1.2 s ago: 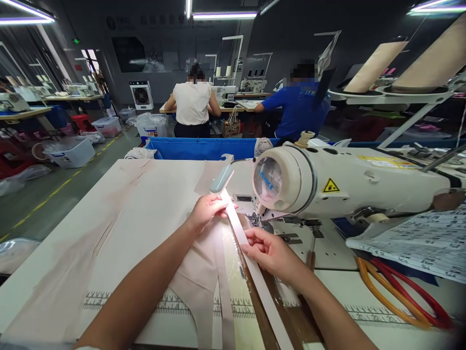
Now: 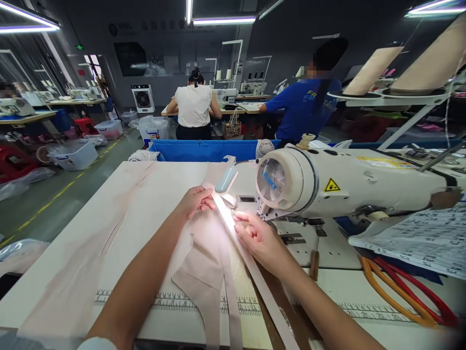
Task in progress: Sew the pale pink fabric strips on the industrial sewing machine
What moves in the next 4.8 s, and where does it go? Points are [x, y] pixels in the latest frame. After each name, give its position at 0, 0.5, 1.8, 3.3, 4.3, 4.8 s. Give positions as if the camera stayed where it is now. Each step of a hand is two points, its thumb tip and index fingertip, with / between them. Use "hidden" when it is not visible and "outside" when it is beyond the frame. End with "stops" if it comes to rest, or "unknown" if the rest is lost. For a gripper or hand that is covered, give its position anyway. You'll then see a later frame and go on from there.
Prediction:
long pale pink fabric strip: [243, 251] [250, 254] [252, 255] [232, 235] [234, 228] [234, 228]
pale pink fabric garment panel: [204, 261] [205, 260] [203, 266] [204, 269] stops
left hand: [217, 192]/[215, 201] [229, 202]/[228, 206] [231, 237]/[226, 238] [247, 228]/[240, 226] [245, 223]/[247, 219] [244, 221]/[246, 218]
right hand: [236, 223]/[234, 219] [239, 227]/[242, 237] [245, 227]/[238, 224] [238, 246]/[226, 250] [250, 235]/[250, 243] [248, 234]/[247, 240]

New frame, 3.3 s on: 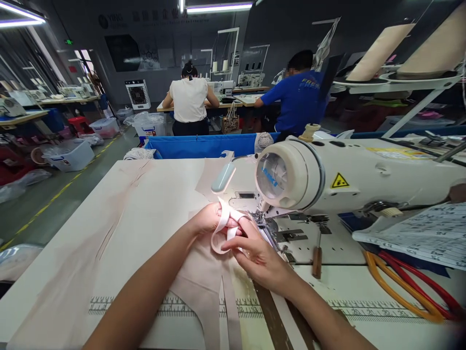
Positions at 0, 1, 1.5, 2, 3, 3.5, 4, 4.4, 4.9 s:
long pale pink fabric strip: [230, 235] [233, 227] [233, 228] [246, 232] [244, 231] [247, 244] [239, 258] [244, 258] [243, 234]
pale pink fabric garment panel: [202, 272] [201, 273] [201, 274] [211, 285] [209, 286] [202, 280] [203, 275] stops
left hand: [246, 227]/[239, 225] [244, 222]/[247, 218] [243, 221]/[245, 216] [244, 208]/[241, 205] [239, 206]/[227, 191] [231, 208]/[231, 199] [221, 205]/[222, 205] [221, 201]/[220, 204] [233, 211]/[230, 220]
right hand: [237, 247]/[224, 251] [249, 234]/[250, 243] [247, 234]/[246, 239] [239, 228]/[243, 234] [247, 228]/[251, 238] [248, 224]/[249, 231] unknown

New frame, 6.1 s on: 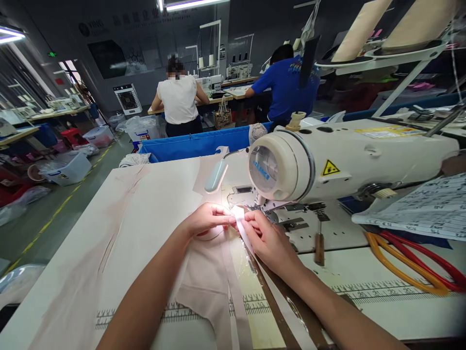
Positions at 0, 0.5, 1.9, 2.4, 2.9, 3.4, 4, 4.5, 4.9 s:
long pale pink fabric strip: [248, 246] [249, 248] [247, 246] [248, 247] [256, 253] [255, 253] [249, 256] [234, 267] [234, 269]
pale pink fabric garment panel: [203, 276] [204, 275] [203, 268] [205, 279] stops
left hand: [239, 223]/[235, 227] [235, 210]/[226, 213] [195, 179]/[196, 186] [241, 223]/[247, 223] [245, 225]/[252, 213] [244, 220]/[248, 225] [249, 219]/[241, 226] [236, 227]/[220, 227] [242, 239]/[229, 235]
right hand: [243, 221]/[246, 227] [237, 233]/[245, 239] [240, 243]/[253, 253] [240, 224]/[245, 235] [243, 220]/[249, 235] [244, 221]/[246, 236] [249, 221]/[246, 226] [243, 228]/[241, 231] [237, 231]/[230, 225]

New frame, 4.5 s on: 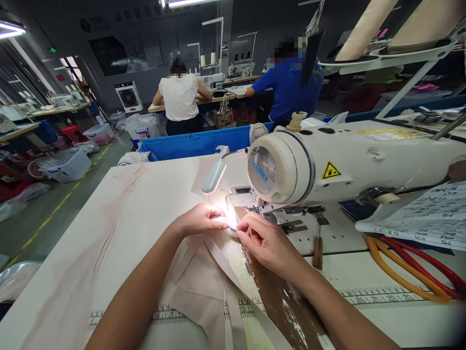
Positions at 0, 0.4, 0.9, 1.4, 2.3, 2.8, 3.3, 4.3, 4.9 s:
long pale pink fabric strip: [230, 269] [230, 271] [227, 267] [228, 266] [235, 271] [238, 264] [242, 260] [246, 259] [246, 258]
left hand: [233, 228]/[217, 228] [239, 241]/[226, 236] [231, 231]/[210, 222] [226, 228]/[222, 227] [224, 223]/[225, 224] [228, 223]/[227, 215] [244, 221]/[234, 234] [241, 212]/[233, 196] [239, 208]/[228, 190]
right hand: [240, 229]/[238, 233] [234, 232]/[228, 226] [234, 234]/[249, 247] [231, 237]/[235, 246] [234, 240]/[247, 253] [236, 234]/[244, 247] [236, 227]/[237, 231] [237, 228]/[240, 238] [237, 227]/[235, 231]

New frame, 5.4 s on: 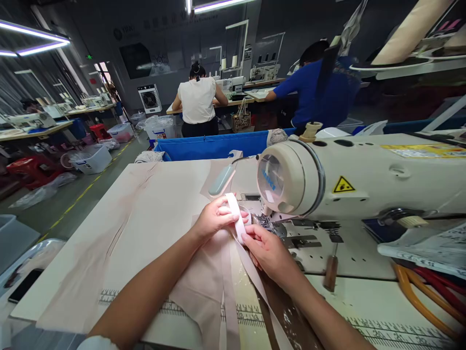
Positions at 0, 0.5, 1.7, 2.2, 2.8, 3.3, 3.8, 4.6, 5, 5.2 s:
long pale pink fabric strip: [246, 261] [247, 262] [250, 265] [250, 264] [250, 263] [250, 264] [250, 268] [252, 267] [257, 247] [255, 244]
left hand: [243, 215]/[237, 196] [243, 215]/[237, 199] [238, 210]/[239, 200] [243, 214]/[229, 191] [241, 214]/[230, 191] [241, 211]/[234, 193] [227, 201]/[224, 216] [232, 202]/[231, 207] [215, 195]/[215, 201] [221, 198]/[220, 203]
right hand: [241, 234]/[239, 238] [241, 235]/[240, 240] [240, 236]/[238, 239] [241, 232]/[240, 240] [245, 232]/[242, 238] [244, 234]/[244, 241] [248, 226]/[240, 224] [236, 234]/[239, 226] [244, 231]/[244, 235] [239, 234]/[244, 222]

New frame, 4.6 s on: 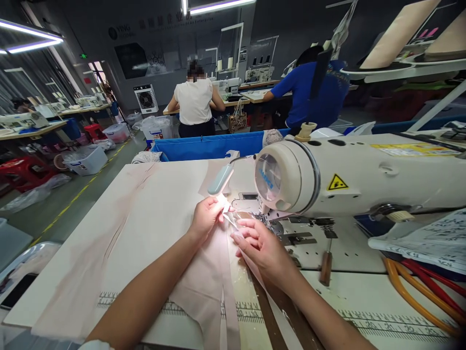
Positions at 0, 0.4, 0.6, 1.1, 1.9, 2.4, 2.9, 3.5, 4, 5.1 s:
long pale pink fabric strip: [251, 264] [255, 244] [253, 242] [252, 258] [253, 257] [253, 261] [254, 262] [248, 264] stops
left hand: [230, 201]/[229, 206] [214, 195]/[213, 200] [219, 197]/[218, 202] [231, 201]/[231, 198] [241, 214]/[239, 203] [245, 217]/[240, 206] [238, 209]/[232, 199] [212, 195]/[210, 191] [215, 199]/[212, 199] [243, 229]/[245, 222]
right hand: [235, 232]/[238, 225] [242, 229]/[242, 233] [238, 232]/[242, 221] [242, 233]/[241, 241] [241, 235]/[241, 239] [241, 234]/[240, 241] [239, 243]/[237, 240] [241, 251]/[242, 250] [241, 233]/[245, 238] [243, 243]/[257, 255]

